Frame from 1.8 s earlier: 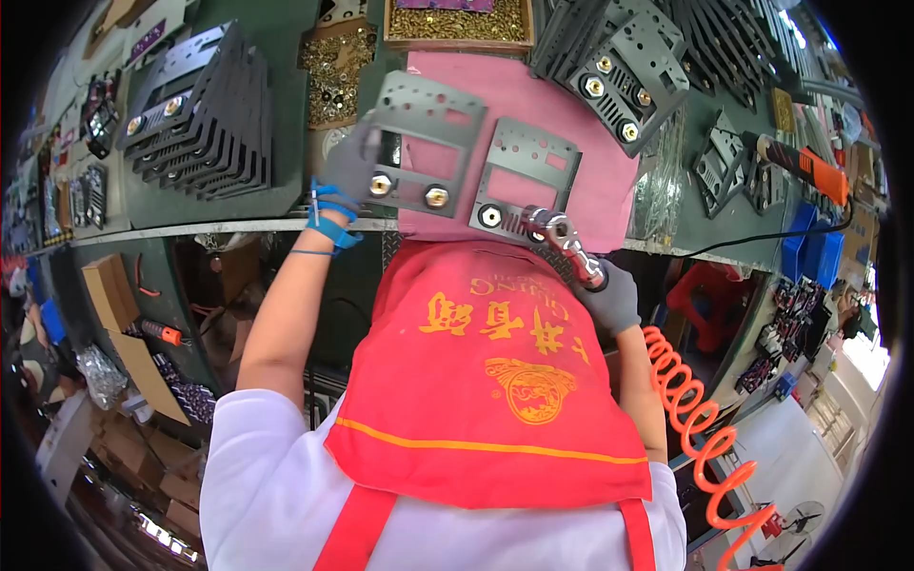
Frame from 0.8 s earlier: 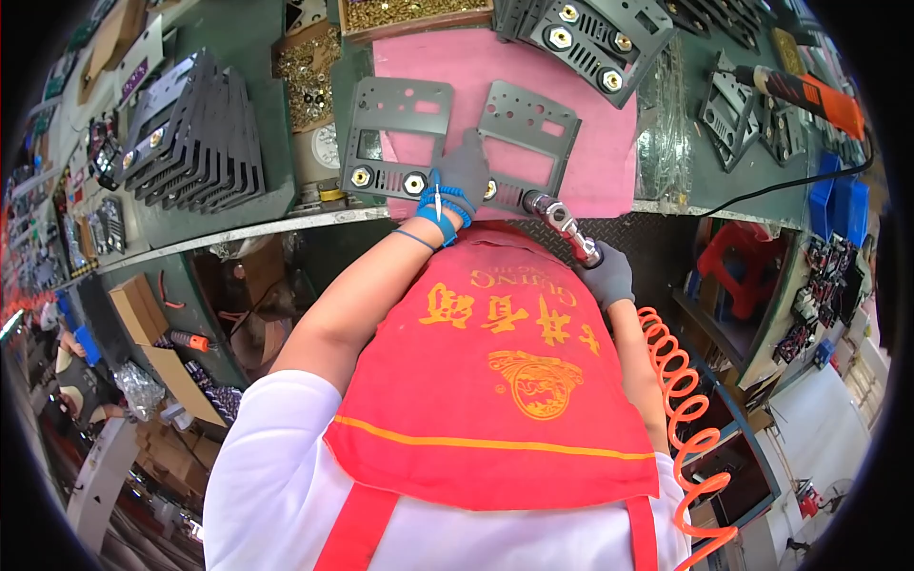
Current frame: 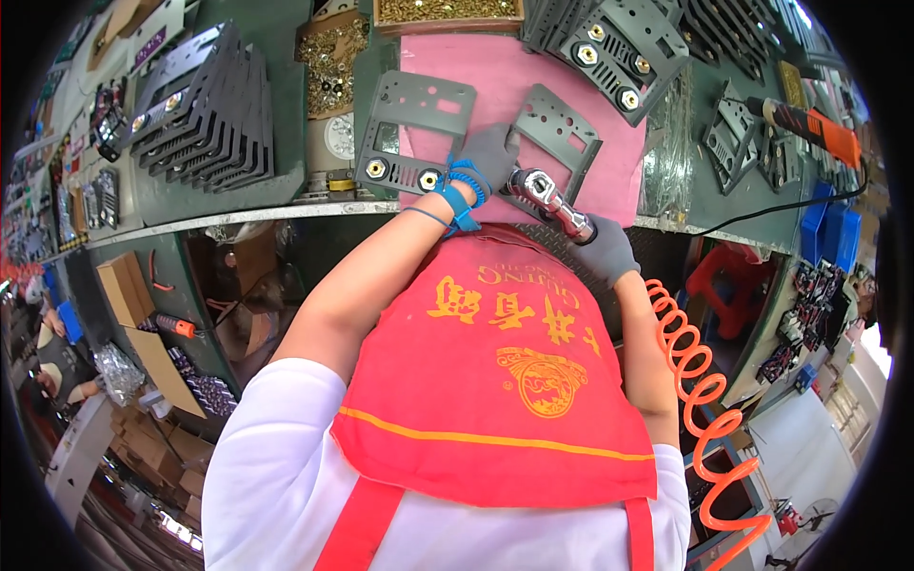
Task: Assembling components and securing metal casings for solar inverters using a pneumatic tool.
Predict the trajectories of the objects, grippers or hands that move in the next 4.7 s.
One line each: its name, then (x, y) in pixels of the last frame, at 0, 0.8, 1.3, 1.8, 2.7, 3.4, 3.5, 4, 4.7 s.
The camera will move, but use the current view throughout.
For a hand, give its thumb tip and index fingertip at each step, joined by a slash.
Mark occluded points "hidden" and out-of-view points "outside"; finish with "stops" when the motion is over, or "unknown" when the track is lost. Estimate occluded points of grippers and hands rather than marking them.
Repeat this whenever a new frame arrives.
pneumatic ratchet wrench: (557, 207) (556, 207) (565, 199) (656, 176) (655, 134) (623, 90) (624, 90) (637, 109) (664, 124)
gray casing plate with brass nuts: (547, 150) (548, 144) (428, 100) (415, 96) stops
gray casing plate with brass nuts: (627, 54) (627, 54) (627, 54) (627, 54) (626, 29) (619, 22) (618, 19) (619, 12) (439, 87)
left hand: (517, 131)/(509, 134) (515, 129)/(505, 136) (383, 95)/(382, 88) (554, 30)/(548, 4) (584, 7)/outside (579, 1)/outside (581, 3)/outside (587, 6)/outside (384, 79)/(376, 69)
right hand: (568, 242)/(576, 227) (564, 238)/(576, 226) (565, 245)/(578, 237) (629, 216)/(638, 216) (650, 172)/(655, 167) (636, 137)/(641, 130) (637, 135)/(642, 128) (634, 153)/(638, 148) (651, 171)/(657, 166)

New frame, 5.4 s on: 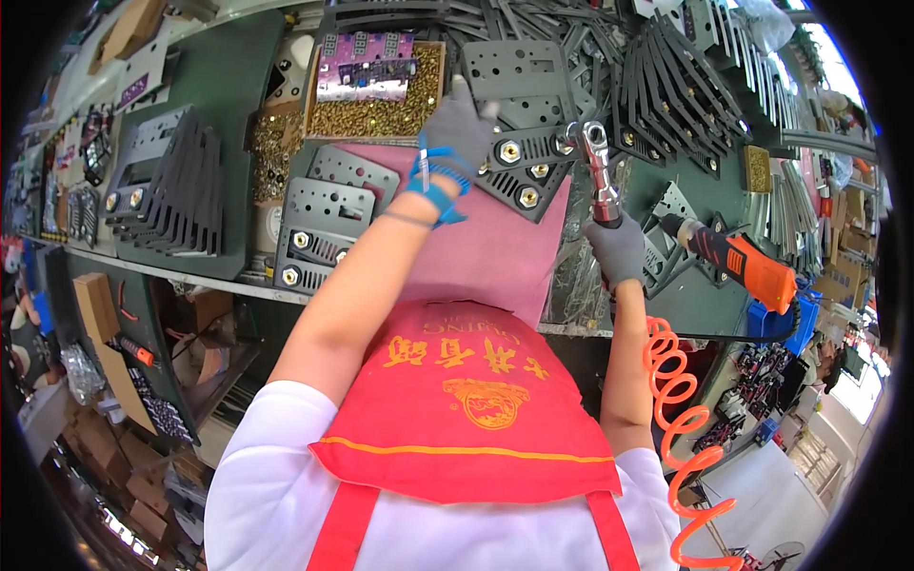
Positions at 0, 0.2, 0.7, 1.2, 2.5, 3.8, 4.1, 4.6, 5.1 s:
pneumatic ratchet wrench: (600, 174) (602, 187) (589, 181) (588, 189) (537, 187) (553, 241) (559, 237) (563, 233) (522, 213)
gray casing plate with brass nuts: (521, 103) (524, 99) (520, 93) (520, 96) (516, 92) (332, 205) stops
gray casing plate with brass nuts: (521, 191) (521, 191) (521, 191) (521, 191) (521, 191) (530, 126) (531, 127) (523, 137) (518, 136)
left hand: (478, 101)/(460, 86) (483, 85)/(470, 88) (479, 79)/(470, 82) (482, 81)/(471, 97) (476, 79)/(468, 97) (490, 120)/(482, 92) (487, 119)/(480, 95) (481, 122)/(471, 125) (476, 119)/(471, 123)
right hand: (590, 226)/(597, 227) (587, 233)/(593, 232) (576, 227)/(583, 224) (574, 232)/(582, 228) (534, 230)/(548, 224) (553, 278)/(565, 271) (554, 274)/(564, 268) (553, 274)/(564, 267) (530, 257)/(544, 242)

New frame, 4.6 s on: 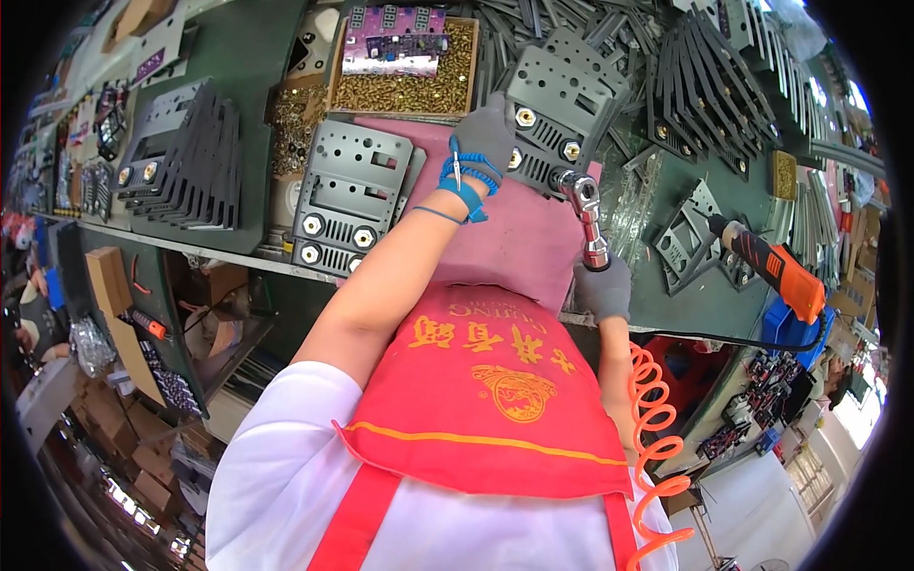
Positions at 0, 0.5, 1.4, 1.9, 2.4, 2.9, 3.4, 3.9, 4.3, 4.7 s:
pneumatic ratchet wrench: (588, 221) (549, 199) (556, 199) (568, 233) (608, 199) (578, 194) (575, 191) (556, 159) stops
gray casing plate with brass nuts: (554, 121) (550, 120) (555, 109) (372, 181) (366, 172) (342, 193) stops
gray casing plate with brass nuts: hidden hidden hidden (570, 96) (570, 96) (551, 103) (543, 99) (563, 94) stops
left hand: (511, 103)/(500, 105) (506, 99)/(500, 104) (514, 99)/(507, 95) (321, 176)/(320, 165) (418, 121)/(411, 105) (511, 82)/(500, 82) (510, 80)/(496, 81) (521, 76)/(512, 77) (526, 75)/(517, 68) (525, 72)/(518, 66)
right hand: (577, 263)/(588, 257) (556, 244)/(570, 230) (553, 242)/(566, 232) (555, 283)/(565, 275) (591, 245)/(603, 240) (581, 236)/(590, 232) (580, 233)/(590, 230) (568, 202)/(578, 197) (562, 201)/(572, 197) (561, 199)/(572, 196)

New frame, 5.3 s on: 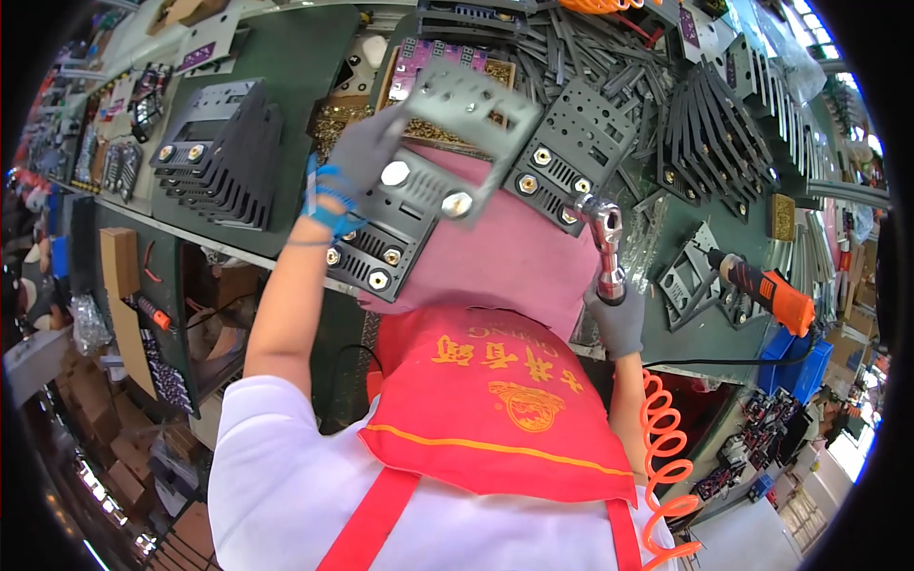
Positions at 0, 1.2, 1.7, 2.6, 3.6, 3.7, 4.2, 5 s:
pneumatic ratchet wrench: (608, 250) (591, 257) (588, 247) (566, 225) (600, 257) (607, 254) (598, 234) (603, 239)
gray casing plate with brass nuts: (451, 140) (435, 166) stops
gray casing plate with brass nuts: (574, 157) (575, 157) (563, 160) (566, 164) (372, 231) (383, 212) stops
gray casing plate with brass nuts: hidden (599, 112) (599, 112) (599, 112) (599, 112) (599, 112) (582, 145) (587, 146)
left hand: (407, 124)/(406, 104) (532, 150)/(526, 137) (529, 148)/(519, 139) (534, 144)/(526, 140) (334, 210)/(324, 189) (349, 186)/(336, 162) (543, 134)/(528, 126) (554, 142)/(538, 141)
right hand: (588, 293)/(598, 285) (584, 292)/(592, 281) (585, 286)/(596, 276) (568, 264)/(578, 255) (583, 300)/(591, 302) (588, 297)/(594, 299) (590, 271)/(599, 270) (583, 276)/(588, 279)

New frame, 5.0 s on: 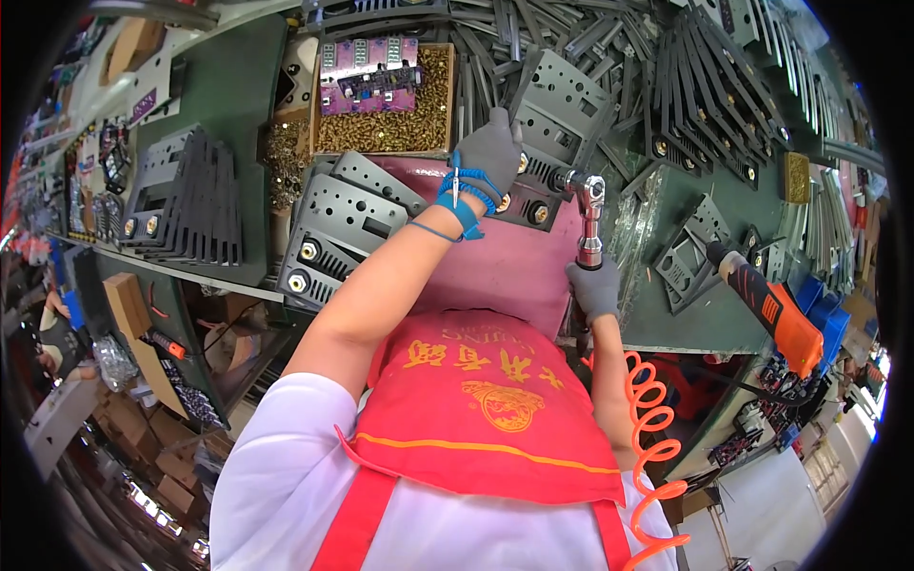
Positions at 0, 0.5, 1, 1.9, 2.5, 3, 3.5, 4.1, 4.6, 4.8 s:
pneumatic ratchet wrench: (590, 221) (586, 228) (586, 229) (557, 218) (560, 230) (574, 285) (572, 282) (569, 284) (542, 277) (546, 276)
gray casing plate with brass nuts: (557, 123) (553, 122) (555, 129) (553, 138) (557, 151) (537, 185) stops
gray casing plate with brass nuts: (524, 208) (524, 208) (524, 208) (524, 208) (524, 208) (523, 254) stops
left hand: (517, 124)/(500, 125) (512, 126)/(494, 128) (513, 133)/(498, 137) (515, 141)/(500, 147) (519, 155)/(504, 160) (509, 167)/(494, 171) (507, 174)/(491, 178) (498, 177)/(485, 182) (497, 177)/(484, 183) (505, 176)/(490, 180)
right hand: (570, 264)/(576, 266) (572, 266)/(582, 265) (566, 268)/(573, 270) (549, 266)/(559, 258) (556, 277)/(566, 265) (566, 323)/(577, 315) (556, 324)/(562, 322) (562, 327)/(568, 319) (550, 319)/(557, 300) (548, 319)/(557, 301)

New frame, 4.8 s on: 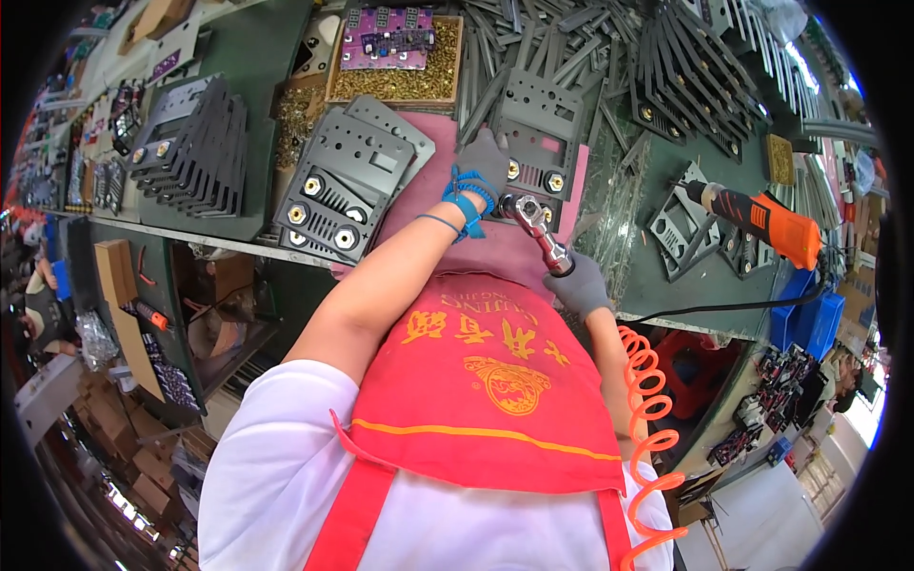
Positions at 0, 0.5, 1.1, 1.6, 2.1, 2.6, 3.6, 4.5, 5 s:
pneumatic ratchet wrench: (543, 236) (534, 241) (565, 259) (536, 249) (282, 224) outside outside hidden hidden
gray casing plate with brass nuts: (526, 208) (526, 212) (510, 224) stops
bare gray casing plate: (685, 223) (685, 223) (685, 223) (685, 223) (685, 223) (685, 223) (680, 221) (663, 235) (654, 251)
left hand: (503, 135)/(489, 142) (492, 144)/(482, 153) (512, 183)/(500, 171) (496, 268)/(499, 259) (295, 264)/(303, 248) outside outside (355, 190)/(357, 184) (400, 184)/(399, 178)
right hand: (546, 277)/(554, 262) (540, 280)/(549, 267) (572, 301)/(574, 285) (541, 279)/(529, 262) (340, 204)/(287, 184) (546, 285)/(553, 266) (642, 258)/(659, 242) (667, 290)/(669, 276) (736, 265)/(734, 272)

